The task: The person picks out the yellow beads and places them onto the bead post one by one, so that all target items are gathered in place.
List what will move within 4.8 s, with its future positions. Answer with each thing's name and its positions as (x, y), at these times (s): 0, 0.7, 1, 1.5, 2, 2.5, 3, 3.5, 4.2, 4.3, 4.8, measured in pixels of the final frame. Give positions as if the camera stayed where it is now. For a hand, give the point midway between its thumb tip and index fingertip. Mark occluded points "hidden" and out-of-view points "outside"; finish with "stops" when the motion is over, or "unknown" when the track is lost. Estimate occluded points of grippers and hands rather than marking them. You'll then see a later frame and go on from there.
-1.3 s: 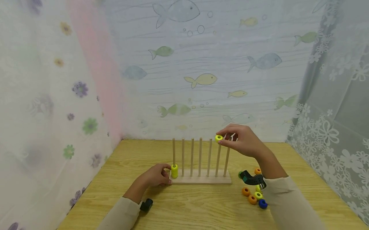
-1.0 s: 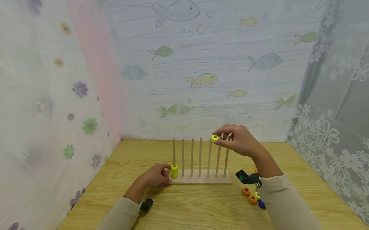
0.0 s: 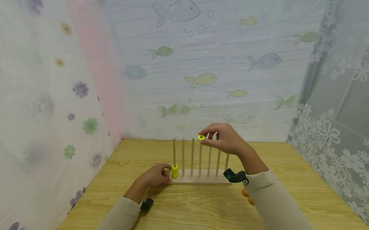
yellow bead: (201, 138) (193, 138) (189, 138) (184, 137) (177, 136) (175, 137) (174, 138) stops
right hand: (198, 140) (190, 139) (188, 140) (182, 139) (175, 137) (174, 138) (173, 139) stops

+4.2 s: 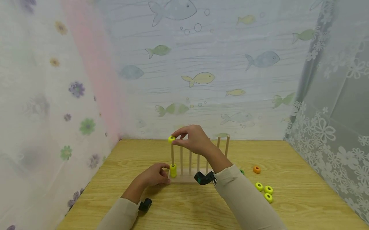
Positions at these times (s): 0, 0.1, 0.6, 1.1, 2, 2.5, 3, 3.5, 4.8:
yellow bead: (171, 139) (171, 139) (171, 139) (171, 140) (174, 166) stops
right hand: (170, 141) (170, 141) (171, 141) (170, 141) (172, 139) (183, 139) (198, 147) (209, 153) (248, 170)

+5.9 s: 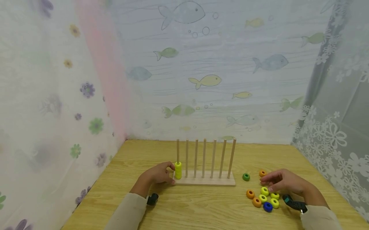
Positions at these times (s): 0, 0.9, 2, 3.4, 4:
yellow bead: (265, 191) (262, 187) (260, 185) (253, 170) (249, 167)
right hand: (264, 183) (262, 183) (259, 184) (252, 169) (247, 166)

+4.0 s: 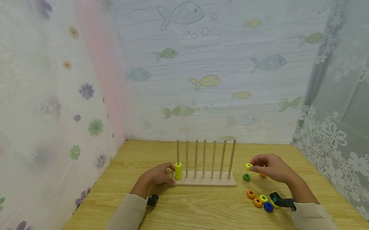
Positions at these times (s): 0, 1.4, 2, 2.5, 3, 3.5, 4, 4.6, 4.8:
yellow bead: (249, 167) (241, 165) (236, 166) (228, 159) (219, 155) (213, 149) (204, 141) (193, 137) (191, 135)
right hand: (248, 166) (240, 166) (235, 165) (227, 160) (219, 156) (212, 151) (203, 144) (193, 138) (190, 136)

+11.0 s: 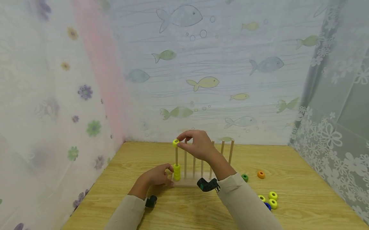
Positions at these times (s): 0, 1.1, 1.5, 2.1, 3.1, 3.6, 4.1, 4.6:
yellow bead: (176, 143) (176, 143) (176, 143) (176, 144) (176, 162) stops
right hand: (175, 143) (175, 143) (175, 143) (176, 143) (178, 140) (185, 141) (196, 147) (207, 151)

